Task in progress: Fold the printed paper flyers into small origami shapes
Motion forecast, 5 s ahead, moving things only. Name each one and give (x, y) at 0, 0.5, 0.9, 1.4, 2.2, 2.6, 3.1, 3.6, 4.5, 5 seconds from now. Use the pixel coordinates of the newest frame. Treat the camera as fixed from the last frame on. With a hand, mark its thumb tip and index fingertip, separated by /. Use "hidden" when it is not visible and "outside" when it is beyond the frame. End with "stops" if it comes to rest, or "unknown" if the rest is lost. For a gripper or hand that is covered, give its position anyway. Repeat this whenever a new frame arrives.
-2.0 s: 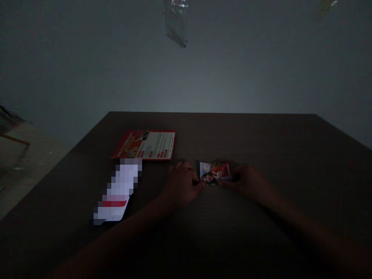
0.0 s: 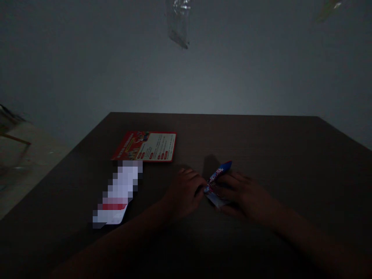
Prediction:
folded colorful printed flyer: (217, 184) (220, 175) (223, 172) stops
left hand: (203, 188)/(207, 187) (201, 185)/(206, 186) (210, 195)/(217, 185) (212, 197)/(218, 184) (211, 196)/(214, 181) (211, 195)/(212, 180) (210, 195)/(212, 181) (210, 195)/(211, 181) (210, 196)/(212, 182) (212, 196)/(214, 182)
right hand: (220, 207)/(211, 192) (221, 185)/(225, 194) (223, 180)/(226, 191) (225, 180)/(228, 185) stops

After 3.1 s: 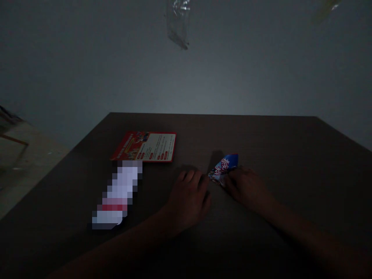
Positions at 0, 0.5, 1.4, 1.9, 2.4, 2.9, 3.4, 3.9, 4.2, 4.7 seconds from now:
left hand: (210, 195)/(212, 181) (210, 194)/(211, 181) (210, 195)/(211, 181) (212, 195)/(214, 182) (212, 195)/(216, 183) (213, 198)/(218, 186) (213, 199)/(220, 186) (213, 201)/(222, 190) (214, 202)/(219, 187) (215, 201)/(218, 186)
right hand: (225, 177)/(229, 185) (225, 177)/(229, 185) (226, 178)/(230, 185) (226, 178)/(229, 185) (226, 178)/(229, 185) (226, 178)/(229, 184) (226, 178)/(229, 185) (224, 178)/(230, 185) (219, 182)/(231, 186) (229, 188)/(240, 193)

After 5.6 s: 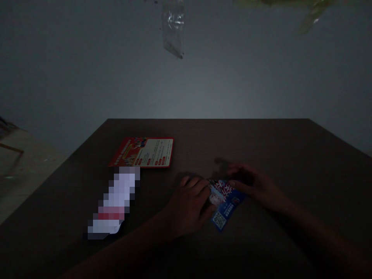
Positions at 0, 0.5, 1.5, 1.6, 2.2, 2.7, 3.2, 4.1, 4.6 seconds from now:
folded colorful printed flyer: (224, 201) (220, 198) (217, 196) (217, 196) (215, 193) (216, 193) (215, 195) (212, 193) (212, 197)
left hand: (216, 207)/(214, 197) (207, 201)/(215, 196) (216, 217)/(217, 196) (216, 215)/(216, 196) (213, 207)/(215, 197) (211, 208)/(215, 197) (212, 211)/(214, 197) (208, 203)/(206, 199) (210, 201)/(207, 201)
right hand: (231, 183)/(229, 171) (231, 194)/(223, 190) (230, 214)/(219, 195) (229, 213)/(219, 195) (228, 211)/(218, 196) (227, 213)/(219, 196) (227, 203)/(219, 197) (226, 203)/(219, 202) (220, 203)/(219, 203)

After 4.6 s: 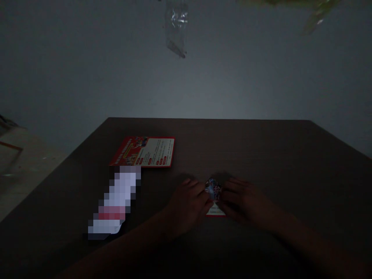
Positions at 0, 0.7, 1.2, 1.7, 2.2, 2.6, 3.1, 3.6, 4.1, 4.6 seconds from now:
folded colorful printed flyer: (214, 198) (213, 197) (212, 191) (213, 191) (213, 191) (213, 191) (212, 191) (213, 190) (215, 193) (216, 189)
left hand: (212, 203)/(208, 202) (211, 199)/(202, 198) (203, 190)/(192, 191) (199, 190)/(189, 191) (194, 189)/(187, 193) (189, 190)/(184, 193) (189, 182)/(186, 187) (196, 185)/(193, 177) (209, 204)/(210, 190) (203, 196)/(205, 196)
right hand: (222, 204)/(221, 205) (218, 198)/(222, 201) (219, 190)/(228, 194) (227, 191)/(233, 195) (233, 191)/(235, 193) (239, 191)/(237, 191) (235, 191)/(235, 188) (229, 187)/(229, 191) (228, 188)/(229, 192) (231, 177)/(230, 189)

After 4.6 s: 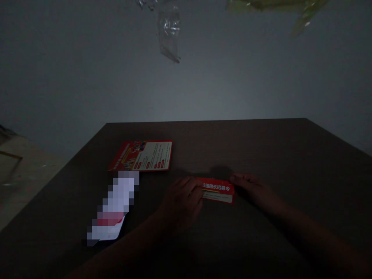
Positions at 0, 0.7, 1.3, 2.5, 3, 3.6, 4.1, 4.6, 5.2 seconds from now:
folded colorful printed flyer: (214, 190) (212, 181) (210, 186) (219, 201) (217, 200) (215, 197) (213, 196) (212, 194) (211, 193)
left hand: (201, 197)/(203, 198) (202, 196)/(202, 198) (191, 189)/(200, 178) (208, 210)/(209, 204) (208, 206)/(209, 203) (205, 202)/(207, 201) (204, 203)/(205, 203) (203, 203)/(207, 195) (204, 204)/(207, 197)
right hand: (228, 177)/(227, 190) (224, 190)/(219, 192) (228, 184)/(228, 182) (225, 184)/(222, 179) (222, 202)/(220, 197) (224, 212)/(221, 201) (228, 206)/(222, 204) (223, 203)/(221, 202) (221, 206)/(219, 204)

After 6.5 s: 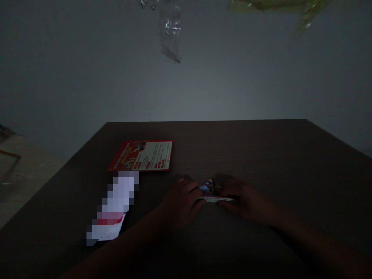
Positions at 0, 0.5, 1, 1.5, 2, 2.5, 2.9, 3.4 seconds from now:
left hand: (204, 202)/(202, 200) (204, 202)/(203, 199) (204, 199)/(200, 198) (203, 200)/(199, 200) (203, 199)/(202, 198) (202, 199)/(199, 201) (204, 200)/(197, 200) (205, 199)/(194, 198)

